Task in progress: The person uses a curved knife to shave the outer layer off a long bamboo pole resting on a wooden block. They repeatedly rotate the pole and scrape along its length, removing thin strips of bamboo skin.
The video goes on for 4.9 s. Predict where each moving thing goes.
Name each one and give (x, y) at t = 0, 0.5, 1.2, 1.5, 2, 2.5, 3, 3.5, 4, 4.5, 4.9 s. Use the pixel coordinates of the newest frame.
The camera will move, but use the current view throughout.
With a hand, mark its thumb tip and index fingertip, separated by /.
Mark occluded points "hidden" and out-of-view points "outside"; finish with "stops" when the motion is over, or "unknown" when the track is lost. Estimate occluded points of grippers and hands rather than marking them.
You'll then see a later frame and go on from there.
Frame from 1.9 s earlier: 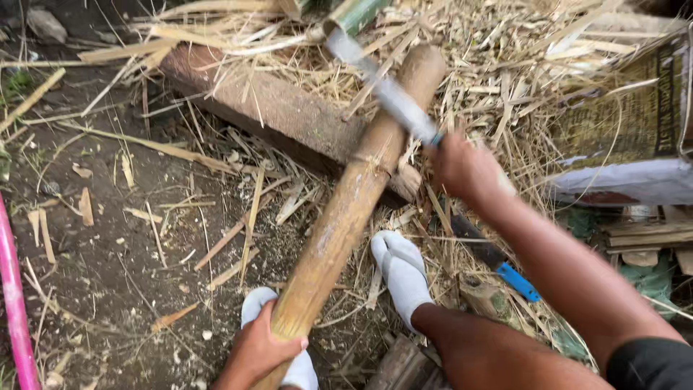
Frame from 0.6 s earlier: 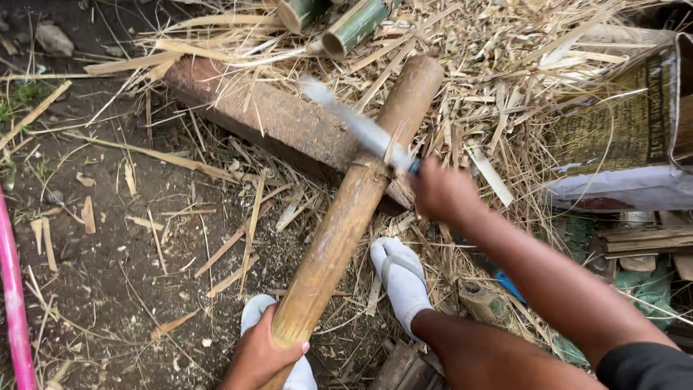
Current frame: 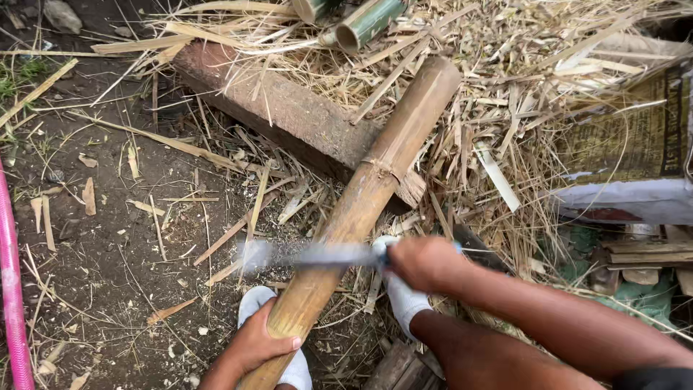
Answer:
yellow-brown bamboo pole: (349, 225) (342, 220) (351, 210) (347, 221) (345, 221) (348, 228) (347, 233) (344, 235) (348, 232) (348, 234) (345, 237)
long curved knife with dark handle: (334, 256) (352, 180) (474, 67) (370, 176) (330, 233) (330, 284) (362, 175) (371, 163) (408, 138) (363, 186) (354, 182)
left hand: (297, 343)/(289, 305) (293, 339)/(288, 304) (301, 342)/(267, 293) (300, 346)/(281, 299) (306, 343)/(284, 301) (303, 345)/(290, 304) (299, 344)/(295, 307) (293, 337)/(302, 301) (311, 344)/(286, 297) (306, 345)/(297, 305) (297, 341)/(298, 299)
right hand: (396, 245)/(415, 243) (405, 212)/(423, 219) (485, 135)/(506, 128) (418, 215)/(444, 211) (394, 234)/(417, 231) (404, 260)/(417, 251) (422, 216)/(444, 215) (421, 201)/(444, 198) (449, 191)/(470, 200) (420, 216)/(442, 216) (412, 213)/(434, 215)

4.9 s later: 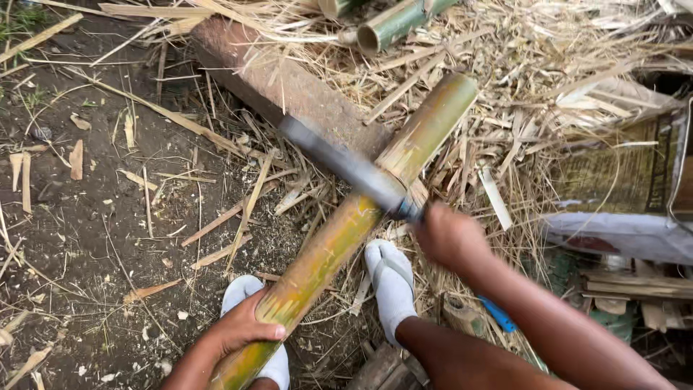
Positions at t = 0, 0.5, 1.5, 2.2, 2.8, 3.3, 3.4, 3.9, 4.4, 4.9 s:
long curved knife with dark handle: (364, 177) (345, 248) (449, 114) (355, 213) (393, 152) (350, 235) (389, 166) (402, 145) (368, 195) (368, 181)
left hand: (284, 331)/(287, 287) (281, 318)/(297, 288) (295, 326)/(286, 287) (289, 321)/(289, 280) (282, 319)/(293, 285) (276, 310)/(298, 293) (272, 305)/(296, 294) (296, 331)/(272, 281) (294, 336)/(284, 290) (293, 327)/(288, 283)
right hand: (418, 217)/(439, 222) (422, 234)/(438, 234) (461, 178)/(479, 193) (428, 235)/(441, 229) (435, 199)/(452, 206) (422, 231)/(441, 231) (439, 211)/(454, 213) (438, 198)/(453, 196) (422, 226)/(437, 227) (427, 218)/(447, 218)

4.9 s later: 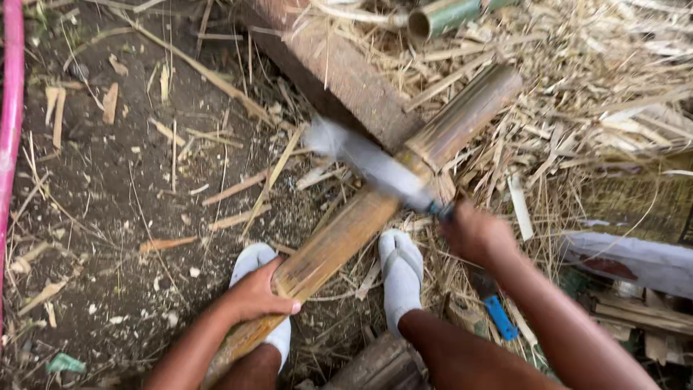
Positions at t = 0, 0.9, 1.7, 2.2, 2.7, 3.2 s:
long curved knife with dark handle: (390, 177) (458, 120) (412, 165) (427, 160) (361, 225) (396, 179)
left hand: (294, 310)/(292, 266) (272, 302)/(290, 267) (289, 313)/(287, 266) (284, 315)/(282, 266) (281, 311)/(288, 271) (273, 306)/(291, 273)
right hand: (444, 224)/(464, 227) (465, 196)/(483, 200) (430, 222)/(451, 230) (451, 211)/(464, 225) (422, 242)/(442, 253) (447, 216)/(461, 222)

